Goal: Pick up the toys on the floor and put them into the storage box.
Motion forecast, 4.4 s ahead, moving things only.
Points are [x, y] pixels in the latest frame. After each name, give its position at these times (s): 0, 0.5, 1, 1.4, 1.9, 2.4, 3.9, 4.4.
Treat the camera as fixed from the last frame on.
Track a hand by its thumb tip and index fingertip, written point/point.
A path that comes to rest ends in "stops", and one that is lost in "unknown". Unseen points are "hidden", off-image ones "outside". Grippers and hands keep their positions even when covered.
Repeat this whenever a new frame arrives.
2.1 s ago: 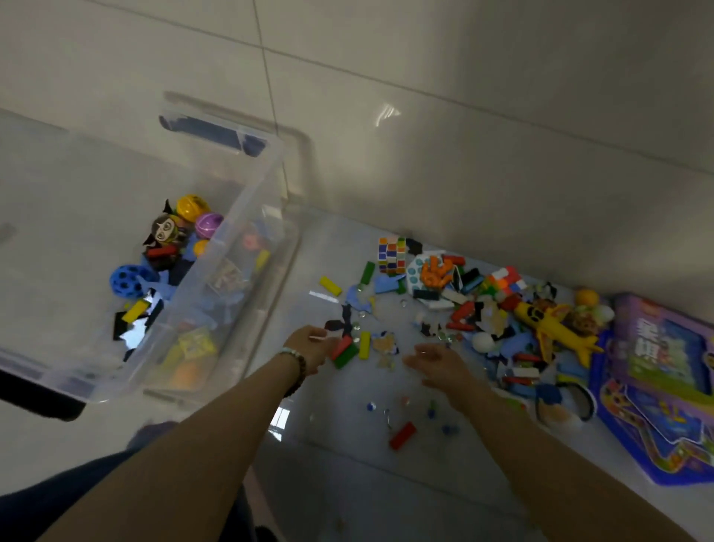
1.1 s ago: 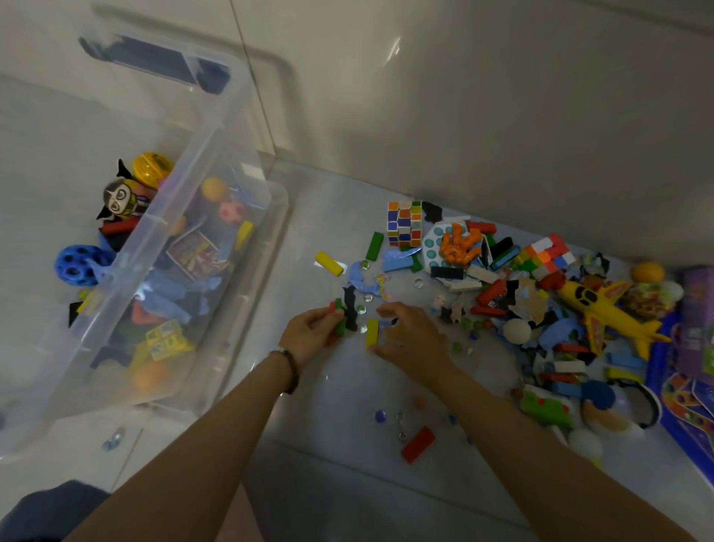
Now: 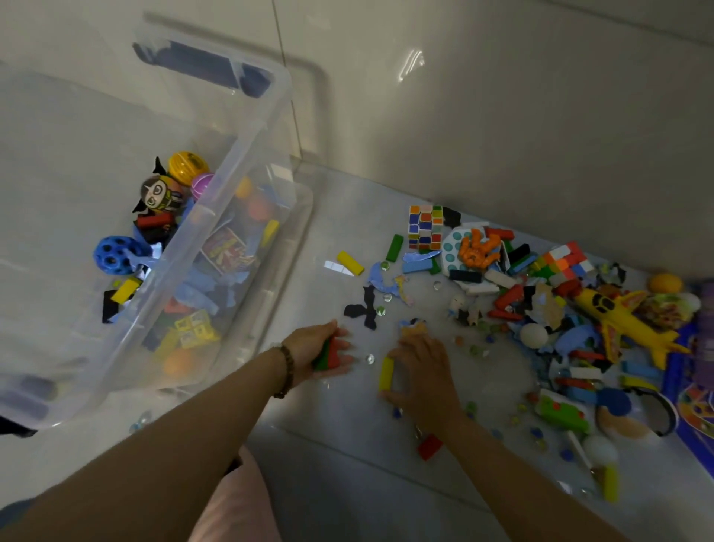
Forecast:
green block: [321, 355] [335, 315] [289, 268] [307, 282] [313, 296] [327, 285] [358, 320] [350, 325]
red block: [332, 353] [328, 332] [322, 310] [318, 291] [323, 296] hidden hidden hidden
yellow block: [386, 374] [354, 322] [314, 261] [324, 275] [327, 285] [333, 274] [367, 305] [358, 309]
yellow block: [350, 264] [350, 264] [350, 264] [350, 264] [350, 262] [321, 287] [349, 295] [339, 298]
left hand: [337, 321]/[349, 337] [311, 259]/[373, 293] [328, 228]/[336, 231] [316, 247]/[332, 260] [296, 260]/[330, 268] [315, 248]/[343, 256] [372, 280]/[382, 292] [364, 283]/[373, 295]
right hand: [378, 391]/[388, 354] [343, 353]/[352, 275] [500, 255]/[500, 222] [390, 274]/[397, 258] [351, 270]/[365, 263] [361, 248]/[367, 241] [408, 358]/[411, 315] [409, 340]/[422, 338]

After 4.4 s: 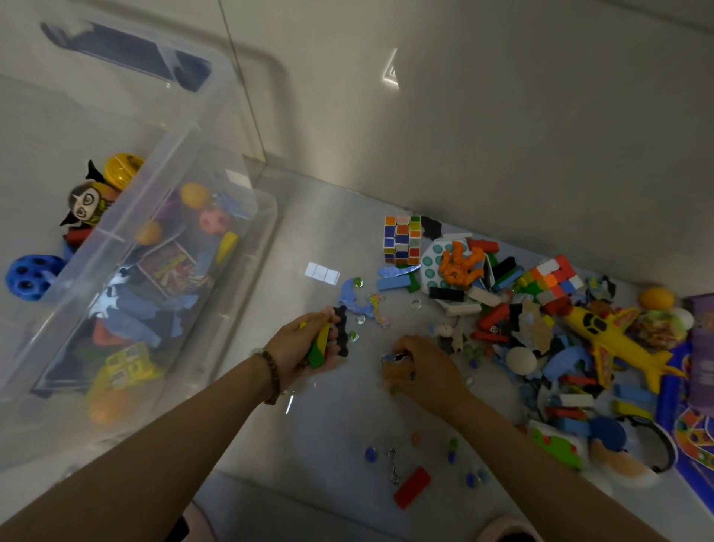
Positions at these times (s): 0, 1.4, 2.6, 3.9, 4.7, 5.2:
tan cartoon cutout: [395, 365] outside hidden hidden hidden hidden
black bat-shaped cutout: [340, 330] [340, 330] [340, 330] [322, 329] [297, 325] [302, 325]
small cartoon cutout: hidden hidden [349, 363] [287, 349] [295, 341] [302, 340]
left hand: [331, 307]/[342, 320] [275, 148]/[275, 155] [331, 329]/[363, 352] [280, 334]/[296, 331] [284, 329]/[299, 327] [291, 328]/[305, 323]
right hand: [384, 368]/[398, 366] [389, 271]/[386, 264] [340, 370]/[348, 352] [326, 341]/[335, 332] [352, 313]/[361, 307] [354, 315]/[361, 312]

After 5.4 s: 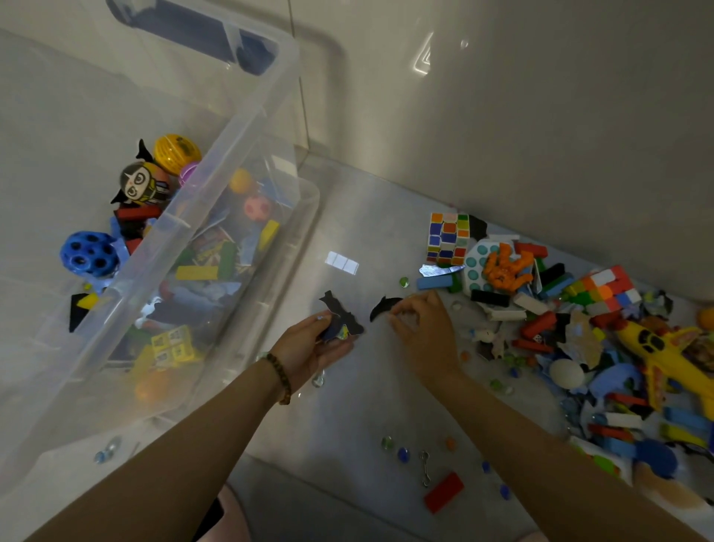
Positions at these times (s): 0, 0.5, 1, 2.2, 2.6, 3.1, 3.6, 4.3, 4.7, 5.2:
black bat-shaped cutout: [340, 316] [337, 316] [342, 312] [361, 307] [375, 291] [366, 290] [357, 291] [360, 262] [225, 64] hidden
blue dolphin-shaped cutout: [384, 306] [385, 312] [384, 302] [348, 319] hidden hidden hidden hidden hidden hidden
small cartoon cutout: [343, 332] [340, 330] [346, 328] [366, 322] hidden hidden hidden hidden hidden hidden
yellow and pink figure cutout: hidden hidden hidden [399, 288] [366, 298] [358, 299] [350, 298] [350, 269] [186, 46] hidden
light blue block: [434, 283] [434, 283] [434, 283] hidden [431, 275] [414, 288] [401, 291] [420, 254] outside hidden
green block: [455, 283] [455, 283] [455, 283] hidden [451, 274] [433, 291] [418, 295] [422, 290] [296, 107] hidden
thin dark glossy cutout: [440, 269] [440, 269] [440, 269] [440, 269] [437, 264] [425, 269] [399, 282] stops
left hand: [333, 319]/[346, 316] [331, 316]/[342, 315] [332, 301]/[346, 310] [345, 284]/[365, 302] [372, 288]/[379, 289] [364, 288]/[372, 288] [353, 288]/[362, 288] [355, 258]/[366, 258] [193, 17]/[213, 31] [80, 32]/[121, 59]
right hand: [390, 314]/[395, 311] [392, 309]/[403, 295] [396, 304]/[405, 297] [394, 293]/[406, 280] [436, 275]/[450, 256] [422, 292]/[431, 283] [405, 296]/[421, 272] [418, 264]/[421, 247] [268, 31]/[262, 16] [268, 86]/[276, 69]

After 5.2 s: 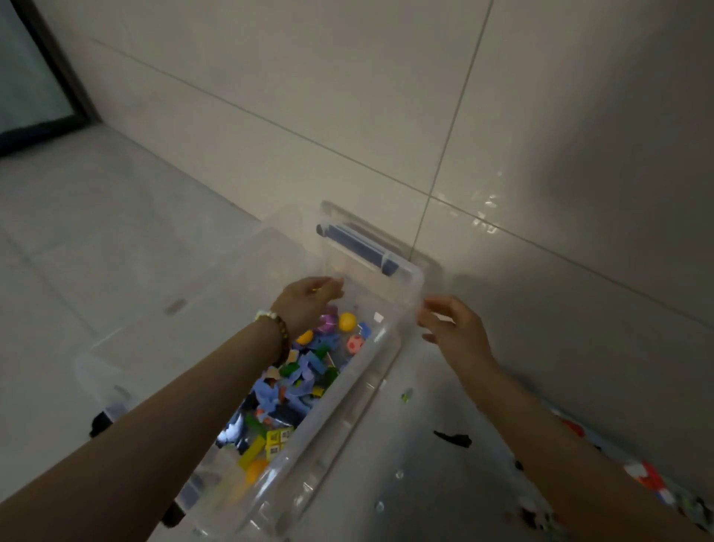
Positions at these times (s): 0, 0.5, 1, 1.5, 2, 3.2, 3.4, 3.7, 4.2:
thin dark glossy cutout: [453, 439] [453, 439] [462, 440] [464, 410] [382, 307] hidden hidden hidden hidden
white-edged Rubik's cube: [499, 397] [499, 397] [499, 397] [503, 402] [402, 313] hidden hidden hidden hidden
orange toy figure: [551, 443] [551, 443] [551, 443] [551, 443] [551, 443] [551, 443] [551, 443] [546, 440] [535, 435]
left hand: [341, 280]/[344, 283] [453, 416]/[443, 404] [448, 437]/[447, 432] [445, 416]/[441, 412] [372, 325]/[366, 325] [516, 434]/[496, 428] [520, 432]/[506, 434] [526, 436]/[517, 442] [527, 434]/[508, 432]
right hand: [415, 310]/[420, 301] [511, 428]/[517, 414] [495, 420]/[505, 381] [502, 415]/[520, 392] [410, 333]/[421, 290] [573, 457]/[585, 451] [566, 453]/[578, 445] [551, 444]/[564, 428] [546, 443]/[559, 433]

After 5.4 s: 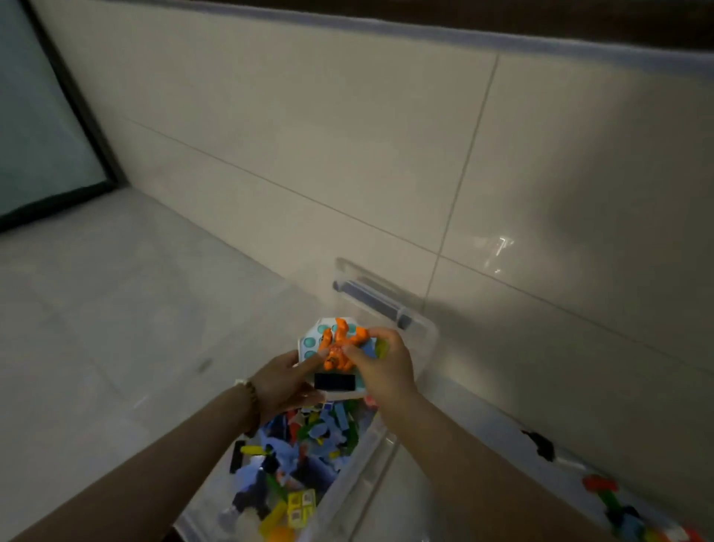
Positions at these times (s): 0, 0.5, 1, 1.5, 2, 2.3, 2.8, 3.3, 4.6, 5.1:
white and teal pop-it toy: [329, 352] [340, 407] stops
orange toy figure: [341, 344] [374, 411] stops
white block: [570, 463] [570, 463] [570, 463] [567, 462] [519, 476] [487, 465] [487, 470] [491, 471] [512, 497] hidden
black animal-shaped cutout: [541, 445] [541, 445] [541, 445] [541, 445] [541, 445] [528, 437] [528, 446] [524, 448] [508, 489] [540, 494]
red and green blocks: [600, 485] [600, 485] [600, 485] [600, 485] [600, 485] [600, 485] [600, 485] [600, 485] [561, 480] [527, 491]
left hand: [328, 349]/[332, 358] [326, 350]/[309, 334] [510, 402]/[491, 385] [502, 456]/[506, 469] [510, 451]/[524, 462] [477, 439]/[498, 451] [478, 440]/[496, 458] [502, 462]/[502, 461] [504, 469]/[515, 472] [514, 463]/[542, 475]
right hand: [341, 340]/[358, 331] [402, 349]/[400, 332] [591, 447]/[589, 432] [574, 473]/[574, 459] [529, 472]/[524, 469] [527, 441]/[543, 442] [529, 455]/[540, 451] [523, 456]/[534, 451] [548, 477]/[558, 475] [572, 481]/[575, 475]

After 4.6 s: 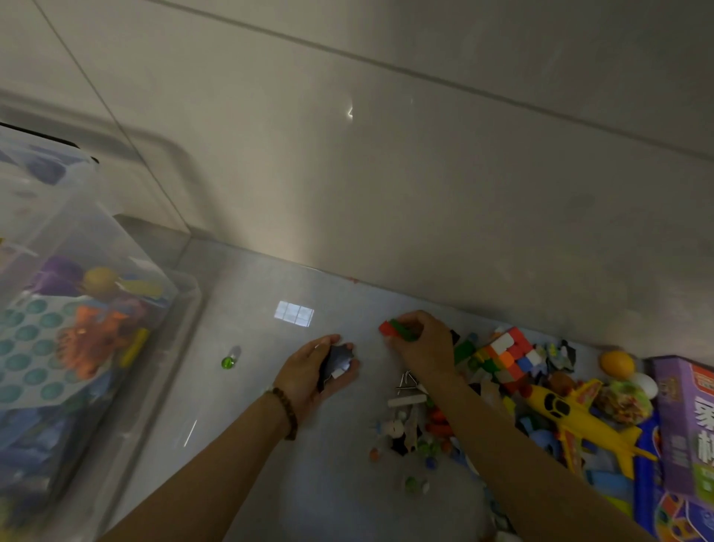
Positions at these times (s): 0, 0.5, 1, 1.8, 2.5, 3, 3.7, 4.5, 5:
black animal-shaped cutout: [335, 363] [368, 357] [361, 362] [350, 340] hidden hidden hidden hidden hidden
red and green blocks: [396, 329] [352, 360] [345, 365] [332, 345] hidden hidden hidden hidden hidden
black and blue blocks: hidden hidden [432, 343] [408, 321] outside hidden hidden hidden hidden
clear glass marble: hidden hidden hidden hidden hidden [219, 469] [219, 469] [218, 468] outside
left hand: [330, 341]/[344, 339] [339, 331]/[370, 334] [334, 337]/[363, 340] [326, 306]/[353, 317] outside outside outside/[188, 523] outside outside
right hand: [384, 330]/[395, 324] [402, 330]/[407, 320] [420, 360]/[424, 329] [401, 321]/[404, 303] outside [181, 257]/[182, 204] [336, 529]/[339, 490] [211, 479]/[217, 465] outside

